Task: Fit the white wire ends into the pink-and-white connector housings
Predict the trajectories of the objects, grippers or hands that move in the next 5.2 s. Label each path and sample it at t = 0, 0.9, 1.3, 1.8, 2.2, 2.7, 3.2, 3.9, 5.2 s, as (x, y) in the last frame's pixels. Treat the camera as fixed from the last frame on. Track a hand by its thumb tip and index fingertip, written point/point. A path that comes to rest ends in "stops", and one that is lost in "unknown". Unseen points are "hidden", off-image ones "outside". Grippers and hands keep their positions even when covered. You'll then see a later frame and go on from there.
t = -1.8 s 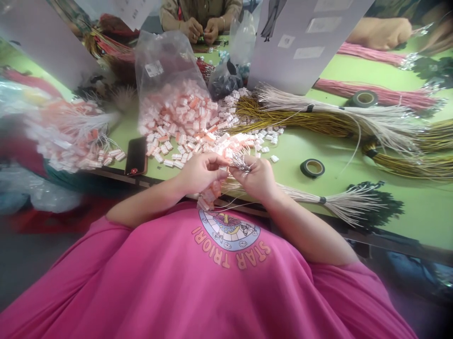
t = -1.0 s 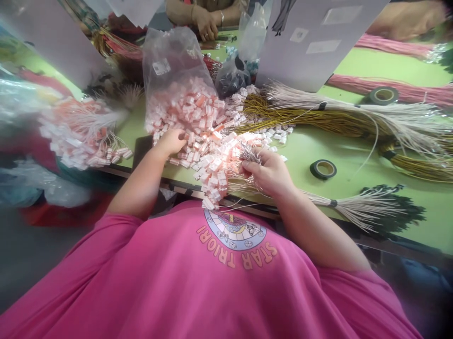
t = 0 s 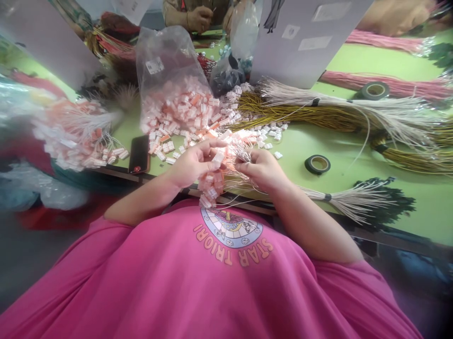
pink-and-white connector housing: (218, 158) (224, 166) (224, 167) hidden hidden hidden hidden hidden hidden
pink-and-white connector housing: hidden hidden hidden (186, 134) (211, 149) (224, 159) (227, 161) (227, 160) hidden
left hand: (220, 164)/(224, 149) (227, 169)/(228, 162) (227, 170)/(229, 164) (190, 136)/(189, 133) (211, 153)/(213, 144) (228, 165)/(231, 158) (228, 166)/(232, 161) (220, 164)/(226, 158) (230, 165)/(227, 159)
right hand: (236, 167)/(241, 169) (232, 164)/(234, 169) (232, 166)/(235, 170) (235, 162)/(233, 162) (236, 162)/(245, 169) (237, 163)/(240, 170) (236, 163)/(235, 167) (236, 164)/(234, 169) (239, 163)/(241, 168)

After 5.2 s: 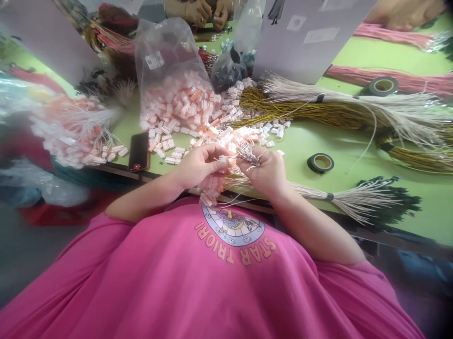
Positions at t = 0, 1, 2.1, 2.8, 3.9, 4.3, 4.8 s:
pink-and-white connector housing: hidden hidden hidden (201, 141) (218, 164) (224, 164) (227, 163)
left hand: (231, 163)/(228, 157) (229, 168)/(232, 165) (201, 148)/(204, 142) (201, 145)/(200, 139) (223, 169)/(219, 157) (226, 169)/(231, 160) (226, 167)/(233, 159)
right hand: (240, 161)/(242, 167) (232, 168)/(239, 171) (236, 160)/(235, 161) (241, 160)/(240, 164) (239, 165)/(243, 169) (236, 166)/(239, 170) (235, 165)/(238, 170)

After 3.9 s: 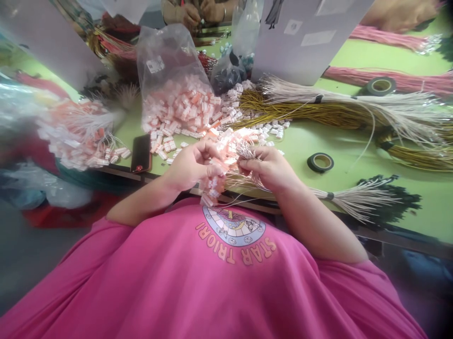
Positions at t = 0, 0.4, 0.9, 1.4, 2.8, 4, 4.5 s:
pink-and-white connector housing: (219, 165) (224, 164) (227, 164) (229, 163) hidden hidden hidden
pink-and-white connector housing: hidden hidden hidden hidden (220, 153) (230, 160) (231, 161)
left hand: (224, 169)/(219, 157) (226, 169)/(231, 161) (226, 168)/(233, 160) (228, 166)/(233, 160) (218, 156)/(221, 149) (231, 165)/(236, 159) (234, 165)/(239, 160)

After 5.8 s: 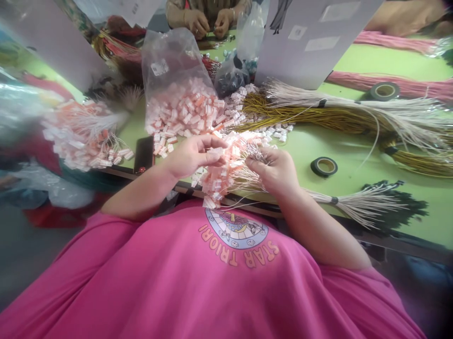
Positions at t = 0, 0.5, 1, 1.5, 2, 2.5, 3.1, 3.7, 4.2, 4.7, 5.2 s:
pink-and-white connector housing: (222, 152) (234, 160) (237, 161) (237, 164) (234, 166) hidden hidden hidden hidden hidden hidden
pink-and-white connector housing: hidden hidden hidden hidden hidden hidden (227, 153) (237, 155) (236, 155) (239, 155) (238, 159)
left hand: (223, 156)/(224, 147) (240, 165)/(240, 155) (237, 167)/(236, 157) (242, 170)/(243, 161) (237, 171)/(239, 164) unknown
right hand: (247, 161)/(254, 169) (248, 161)/(256, 172) (248, 161)/(257, 172) (242, 164)/(248, 171) (240, 166)/(246, 172) (247, 162)/(245, 158) (247, 164)/(249, 167) (246, 163)/(249, 165) (247, 159)/(252, 168) (245, 159)/(249, 169) (243, 163)/(245, 166)

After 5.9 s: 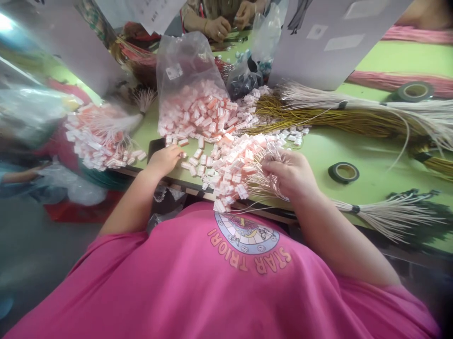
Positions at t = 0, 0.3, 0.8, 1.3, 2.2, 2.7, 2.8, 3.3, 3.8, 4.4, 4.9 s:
pink-and-white connector housing: (183, 154) (217, 151) (241, 165) (246, 166) (249, 168) hidden hidden hidden hidden hidden hidden
pink-and-white connector housing: hidden hidden hidden hidden hidden hidden (176, 146) (217, 152) (243, 162) (249, 165) hidden
left hand: (182, 157)/(185, 154) (214, 156)/(215, 148) (248, 172)/(249, 161) (249, 171)/(249, 162) (248, 171)/(252, 166) (177, 153)/(174, 152) (179, 154)/(177, 153) (216, 154)/(218, 153) (245, 168)/(247, 157) (251, 168)/(254, 162) (216, 152)/(221, 142)
right hand: (262, 165)/(265, 170) (261, 165)/(263, 169) (260, 170)/(262, 176) (258, 169)/(263, 178) (255, 169)/(257, 175) (262, 167)/(260, 167) (263, 166)/(261, 170) (261, 166)/(262, 171) (262, 165)/(268, 174) (255, 166)/(256, 171) (263, 161)/(260, 161)

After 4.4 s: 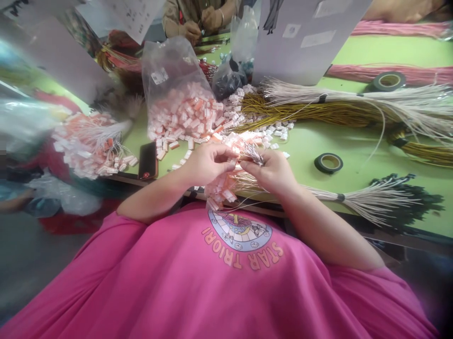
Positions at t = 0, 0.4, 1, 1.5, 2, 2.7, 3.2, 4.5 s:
pink-and-white connector housing: hidden hidden (166, 139) (223, 160) (229, 161) hidden hidden hidden
pink-and-white connector housing: hidden hidden hidden hidden hidden hidden (183, 147) (236, 163)
left hand: (236, 166)/(239, 159) (203, 152)/(207, 142) (174, 143)/(173, 140) (229, 169)/(230, 153) (232, 167)/(232, 157) (218, 163)/(222, 154) (186, 150)/(185, 149) (241, 167)/(239, 163)
right hand: (240, 163)/(242, 168) (248, 158)/(245, 158) (247, 160)/(248, 165) (244, 161)/(246, 167) (247, 161)/(247, 169) (245, 161)/(243, 162) (253, 159)/(249, 164) (246, 166)/(252, 170)

